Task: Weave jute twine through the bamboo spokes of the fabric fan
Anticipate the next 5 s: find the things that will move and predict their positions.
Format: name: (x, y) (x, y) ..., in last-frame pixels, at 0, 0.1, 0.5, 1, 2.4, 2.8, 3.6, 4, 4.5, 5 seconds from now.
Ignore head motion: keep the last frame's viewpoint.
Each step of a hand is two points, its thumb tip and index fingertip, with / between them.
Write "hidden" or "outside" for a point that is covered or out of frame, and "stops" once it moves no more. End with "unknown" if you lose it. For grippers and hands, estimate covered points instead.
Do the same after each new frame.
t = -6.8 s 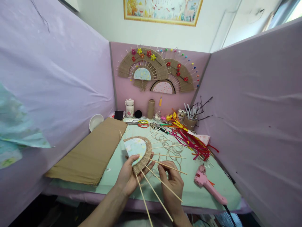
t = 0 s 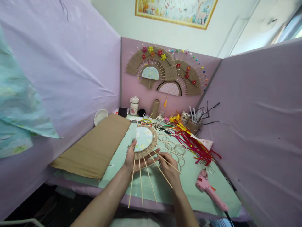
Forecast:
pink hot glue gun: (208, 188) (208, 188) (208, 188) (208, 188) (222, 181) (187, 175) (181, 173) stops
right hand: (159, 155)/(156, 155) (159, 156)/(156, 156) (162, 156)/(159, 151) (161, 163)/(158, 155) (217, 190)/(203, 182) (189, 180)/(180, 180) (182, 177)/(174, 177) (183, 175)/(176, 179) (182, 175)/(174, 175) (182, 174)/(175, 173)

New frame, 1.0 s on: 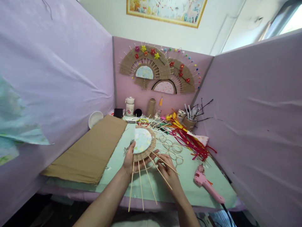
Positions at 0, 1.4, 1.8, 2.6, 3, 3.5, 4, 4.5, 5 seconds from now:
pink hot glue gun: (205, 182) (218, 177) (184, 173) (178, 171) (178, 170) (177, 169) (178, 169) (178, 169) (185, 170)
right hand: (159, 163)/(155, 155) (213, 185)/(200, 178) (186, 178)/(177, 178) (180, 176)/(172, 176) (180, 174)/(173, 178) (179, 173)/(172, 174) (180, 173)/(172, 172) (180, 174)/(172, 174) (188, 178)/(180, 171)

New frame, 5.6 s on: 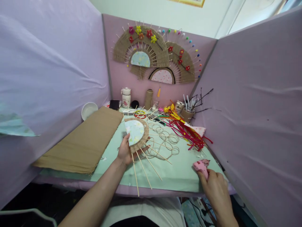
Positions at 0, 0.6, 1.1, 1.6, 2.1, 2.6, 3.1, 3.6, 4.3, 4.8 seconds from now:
fabric fan with bamboo spokes: (137, 134) (142, 135) (143, 136) (143, 136) (142, 136) (142, 136) (141, 135) (121, 112) (101, 111) (99, 110)
loose jute twine: (164, 142) (167, 138) (167, 139) (168, 139) (168, 139) (168, 138) (167, 139) (157, 132) (155, 135) (155, 130)
left hand: (132, 133)/(142, 130) (137, 136)/(145, 133) (138, 137)/(147, 134) (137, 137)/(147, 135) (137, 137)/(145, 136) (136, 137)/(146, 136) (135, 135)/(144, 134) (112, 113)/(125, 109) (92, 111)/(105, 105) (90, 111)/(101, 104)
right hand: (200, 170)/(207, 172) (154, 148)/(153, 142) (157, 147)/(157, 148) (160, 147)/(160, 148) (159, 148)/(159, 149) (157, 149)/(158, 149) (156, 150)/(156, 150) (162, 141)/(161, 144) (168, 130)/(170, 134) (142, 139)/(139, 139)

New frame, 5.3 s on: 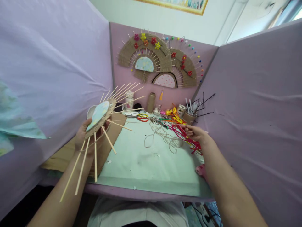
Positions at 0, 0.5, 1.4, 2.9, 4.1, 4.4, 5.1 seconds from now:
fabric fan with bamboo spokes: (101, 117) (93, 117) (129, 134) (126, 136) (131, 140) stops
loose jute twine: (164, 137) (165, 138) (170, 140) (162, 140) (166, 141) stops
left hand: (92, 119)/(103, 111) (84, 120)/(98, 113) (125, 137)/(134, 135) (128, 142)/(131, 134) (136, 147)/(134, 136) (136, 146)/(134, 135) (134, 146)/(135, 138)

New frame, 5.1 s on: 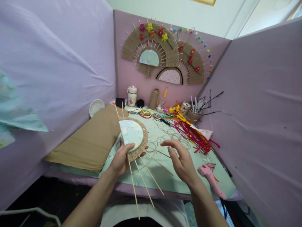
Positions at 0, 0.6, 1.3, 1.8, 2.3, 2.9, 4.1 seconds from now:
fabric fan with bamboo spokes: (134, 137) (134, 138) (134, 138) (140, 139) (139, 134) (140, 132) (145, 134)
pink hot glue gun: (210, 177) (210, 177) (210, 177) (210, 177) (210, 177) (209, 172) (194, 154)
left hand: (137, 143)/(138, 135) (136, 143)/(140, 137) (132, 143)/(139, 138) (136, 144)/(144, 139) (136, 139)/(143, 135) (134, 131)/(142, 131) (141, 137)/(147, 134)
right hand: (169, 146)/(163, 145) (166, 154)/(159, 147) (183, 150)/(184, 148) (169, 150)/(167, 149) (166, 146)/(163, 148) (207, 171)/(211, 167) (185, 157)/(180, 154)

